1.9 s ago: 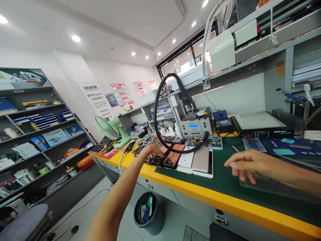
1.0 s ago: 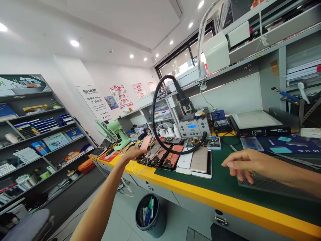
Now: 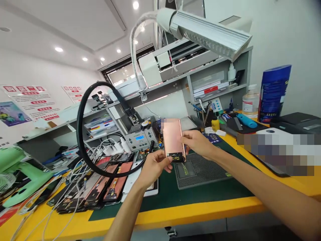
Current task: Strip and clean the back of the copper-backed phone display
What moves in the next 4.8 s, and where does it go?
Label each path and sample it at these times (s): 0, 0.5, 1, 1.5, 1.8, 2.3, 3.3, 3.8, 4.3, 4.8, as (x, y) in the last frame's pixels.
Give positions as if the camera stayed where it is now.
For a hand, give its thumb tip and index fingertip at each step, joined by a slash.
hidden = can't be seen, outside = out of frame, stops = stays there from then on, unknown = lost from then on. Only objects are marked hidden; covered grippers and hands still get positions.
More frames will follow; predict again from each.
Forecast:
copper-backed phone display: (174, 140) (172, 143) (171, 145) stops
left hand: (176, 156)/(172, 160) (173, 158)/(176, 163) (174, 163)/(177, 165) (173, 165)/(178, 164) (174, 167)/(178, 166) (175, 166)/(177, 165) (173, 168)/(180, 166) (173, 168)/(179, 166) (174, 162)/(178, 167) (173, 157)/(178, 165)

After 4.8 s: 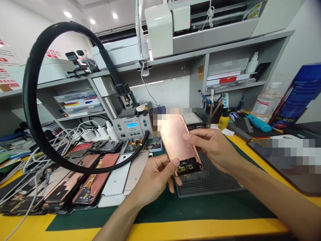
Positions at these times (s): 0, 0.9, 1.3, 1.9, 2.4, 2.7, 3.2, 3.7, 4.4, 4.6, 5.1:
copper-backed phone display: (179, 143) (162, 135) (153, 143) (143, 152) (144, 151) (150, 147) (162, 131) (165, 135) (152, 131) stops
black-handled scissors: hidden hidden hidden (235, 160) (235, 160) (235, 160) (235, 160) (235, 160) (225, 160) (225, 158) (229, 138)
left hand: (182, 160)/(184, 170) (168, 149)/(173, 152) (176, 152)/(176, 160) (172, 152)/(174, 154) (173, 152)/(174, 154) (176, 153)/(173, 158) (176, 140)/(176, 132) (158, 124)/(174, 128) (143, 121)/(161, 123) (144, 120)/(161, 122) (141, 119)/(159, 120)
right hand: (183, 138)/(185, 145) (185, 150)/(181, 154) (185, 144)/(182, 146) (183, 152)/(180, 153) (183, 151)/(179, 154) (178, 150)/(176, 150) (174, 142)/(173, 142) (175, 146)/(175, 147) (215, 153)/(215, 146) (234, 168)/(225, 154) (224, 145)/(223, 136)

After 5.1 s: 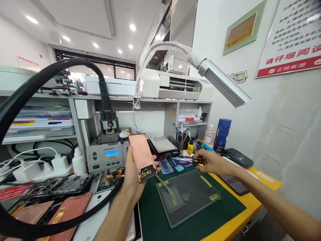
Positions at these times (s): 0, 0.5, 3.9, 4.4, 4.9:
copper-backed phone display: (143, 157) (143, 156) (151, 161) stops
perforated metal tweezers: (166, 186) (166, 186) (169, 194) (168, 191) (166, 193)
black-handled scissors: (198, 161) (182, 163) (179, 160) stops
left hand: (134, 147)/(150, 147) (135, 146)/(150, 147) (137, 151)/(159, 151) stops
right hand: (196, 166)/(194, 159) (181, 167)/(180, 163) (165, 187)/(164, 195) (167, 186)/(166, 194) (166, 189)/(164, 195)

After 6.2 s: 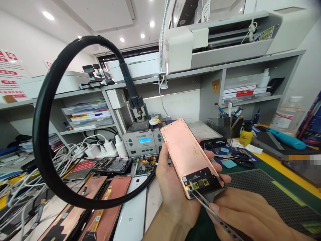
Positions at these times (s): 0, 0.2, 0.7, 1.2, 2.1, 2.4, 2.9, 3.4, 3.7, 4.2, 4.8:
left hand: (168, 142)/(201, 141) (167, 142)/(201, 141) (165, 142)/(202, 140) (168, 144)/(200, 142) (168, 146)/(197, 146) (166, 143)/(198, 144) (167, 143)/(202, 145) (170, 145)/(202, 146) (170, 146)/(200, 146) (171, 147)/(201, 148) (171, 148)/(202, 151)
right hand: (228, 217)/(216, 216) (224, 211)/(215, 213) unknown

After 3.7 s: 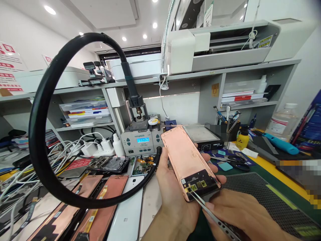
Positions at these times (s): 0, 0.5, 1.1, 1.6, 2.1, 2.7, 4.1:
left hand: (169, 146)/(198, 148) (170, 147)/(199, 150) (170, 149)/(200, 152) (170, 149)/(199, 151) (165, 144)/(200, 147) (167, 145)/(204, 147) (167, 145)/(209, 149)
right hand: (213, 206)/(210, 216) (210, 202)/(208, 215) (209, 213)/(216, 228) (207, 210)/(204, 214) (212, 208)/(211, 221) (214, 209)/(210, 212) unknown

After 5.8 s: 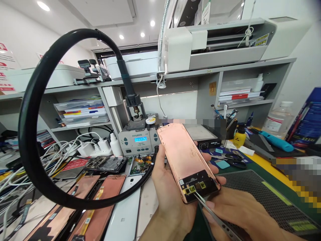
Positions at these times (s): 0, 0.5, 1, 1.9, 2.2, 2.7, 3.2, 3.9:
copper-backed phone display: (186, 160) (186, 162) (184, 161) (187, 161) (188, 161) (183, 158) (180, 148) (191, 156)
perforated metal tweezers: (219, 221) (220, 220) (221, 222) (222, 222) (222, 221) (224, 218) (254, 152) (253, 220)
left hand: (165, 144)/(199, 147) (166, 146)/(203, 153) (164, 145)/(196, 148) (167, 145)/(201, 148) (167, 144)/(200, 148) (165, 142)/(199, 147) (165, 136)/(193, 142) (180, 140)/(204, 150)
right hand: (209, 205)/(208, 219) (211, 204)/(207, 213) (217, 204)/(214, 212) unknown

